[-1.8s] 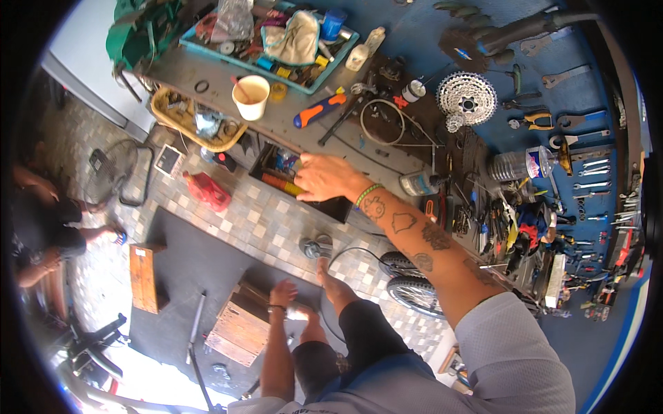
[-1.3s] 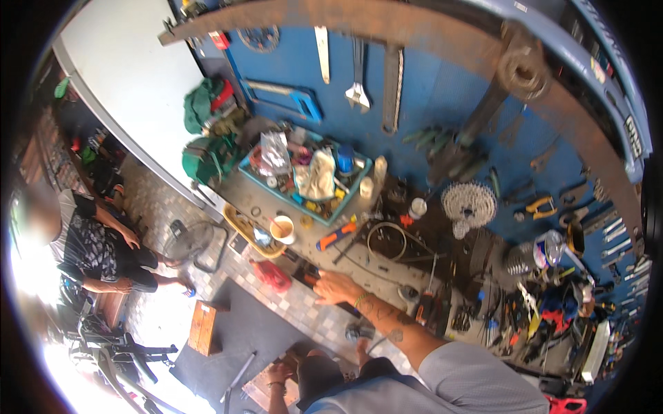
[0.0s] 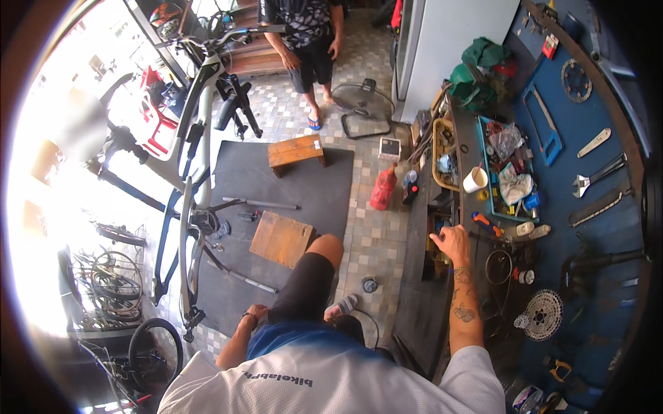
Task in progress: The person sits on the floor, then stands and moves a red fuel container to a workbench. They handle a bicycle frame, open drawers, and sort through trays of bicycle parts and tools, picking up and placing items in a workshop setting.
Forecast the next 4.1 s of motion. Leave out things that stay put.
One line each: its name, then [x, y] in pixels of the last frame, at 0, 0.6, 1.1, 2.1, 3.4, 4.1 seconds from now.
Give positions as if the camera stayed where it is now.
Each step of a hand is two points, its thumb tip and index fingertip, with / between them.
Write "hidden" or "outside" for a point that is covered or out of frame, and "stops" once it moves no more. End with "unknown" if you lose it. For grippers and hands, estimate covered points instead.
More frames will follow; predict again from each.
left hand: [269, 307]/[268, 306] [240, 203]/[243, 203] outside/[424, 2] unknown

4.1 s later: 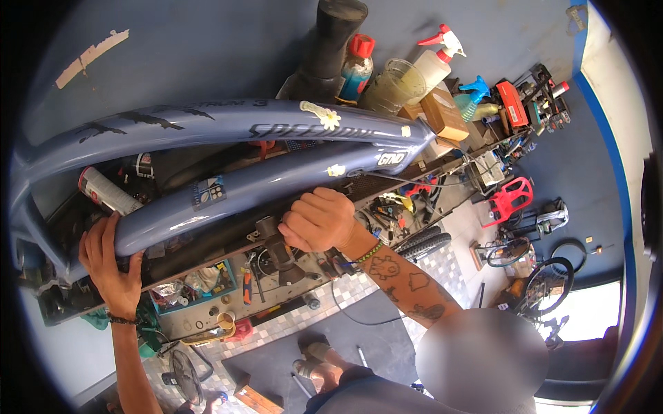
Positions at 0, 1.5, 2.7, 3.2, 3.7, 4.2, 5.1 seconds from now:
left hand: [138, 246]/[111, 215] [145, 258]/[118, 223] [153, 248]/[116, 219] [140, 237]/[114, 219] [141, 235]/[120, 221] [139, 237]/[119, 224] [116, 236]/[105, 218]
right hand: [281, 223]/[295, 221] [296, 215]/[307, 216] [298, 205]/[313, 210] [304, 182]/[316, 190] [305, 180]/[318, 185] [302, 182]/[314, 188] [275, 195]/[292, 201]

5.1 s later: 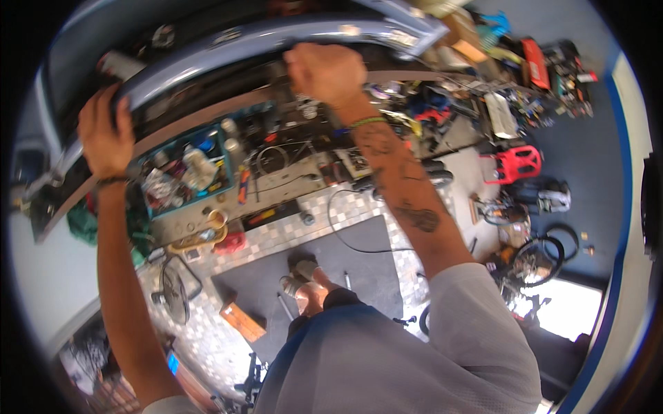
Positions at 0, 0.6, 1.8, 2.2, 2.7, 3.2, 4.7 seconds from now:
right hand: [288, 57]/[304, 65] [267, 60]/[289, 68] [285, 37]/[291, 30] [287, 28]/[286, 23] [364, 241]/[364, 240] [413, 241]/[412, 242] [503, 206]/[501, 207]

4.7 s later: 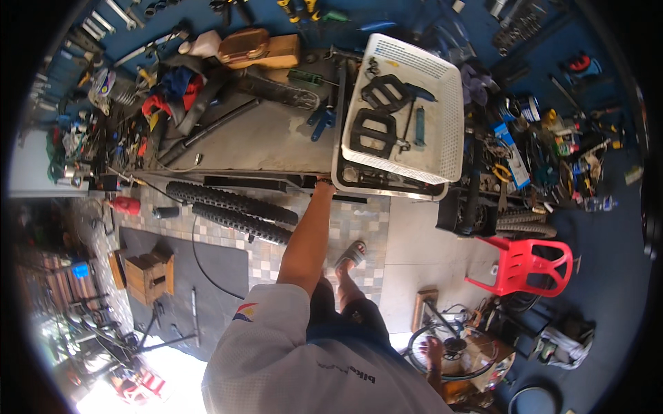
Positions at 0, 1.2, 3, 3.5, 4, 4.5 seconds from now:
silver metal axle rod: hidden hidden [257, 207] [257, 203] [270, 180] [247, 138]
left hand: [320, 152]/[325, 148] [327, 184]/[328, 190] [258, 246]/[271, 249] [261, 247]/[270, 245] [265, 226]/[276, 228] [271, 171]/[276, 175]
right hand: [426, 337]/[425, 336] [405, 316]/[405, 316] [397, 297]/[396, 297] [392, 316]/[394, 314] [395, 307]/[395, 306] [398, 322]/[398, 321]

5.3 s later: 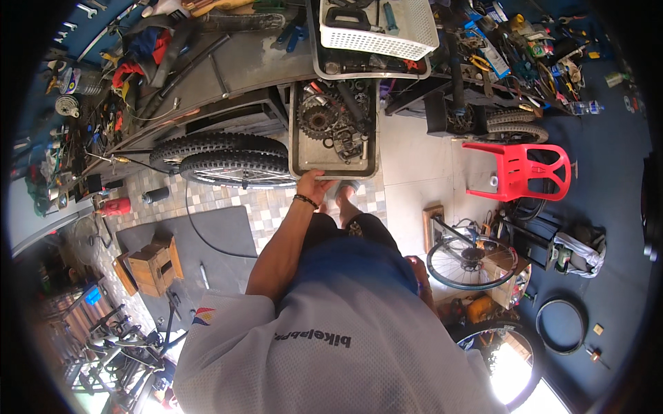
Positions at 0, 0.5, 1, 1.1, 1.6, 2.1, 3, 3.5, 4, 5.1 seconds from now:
left hand: [321, 171]/[323, 165] [318, 173]/[321, 169] [318, 174]/[321, 169] [317, 174]/[320, 170] [318, 173]/[322, 170] [315, 172]/[319, 171] [313, 174]/[317, 170] [314, 174]/[318, 170] [312, 174]/[317, 170] [351, 82]/[347, 77]
right hand: [404, 257]/[404, 257] [414, 245]/[412, 246] [411, 248]/[410, 249] [413, 245]/[411, 245] [413, 250]/[412, 251] [413, 244]/[412, 245] [412, 245]/[411, 246] [412, 245]/[411, 246] [411, 245]/[410, 246] [422, 237]/[421, 237]

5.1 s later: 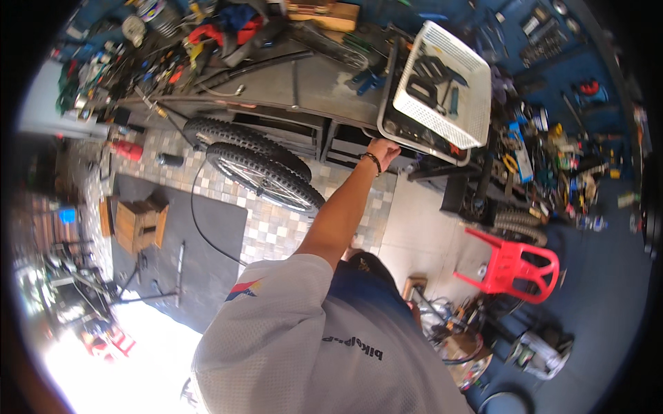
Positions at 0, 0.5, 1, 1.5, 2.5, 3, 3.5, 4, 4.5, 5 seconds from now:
left hand: [396, 143]/[394, 137] [263, 262]/[263, 262] [248, 292]/[246, 287] [195, 261]/[202, 267] [109, 203]/[111, 206] [105, 183]/[103, 186] [103, 168]/[102, 171] [105, 165]/[101, 167] [92, 145]/[95, 142] [102, 107]/[108, 107]
right hand: [401, 302]/[400, 302] [419, 249]/[419, 251] [284, 193]/[288, 194] [255, 194]/[260, 196] [159, 162]/[160, 167] [141, 189]/[146, 191] [152, 175]/[157, 175] [147, 160]/[152, 159] [119, 152]/[126, 139] [116, 146]/[120, 134]

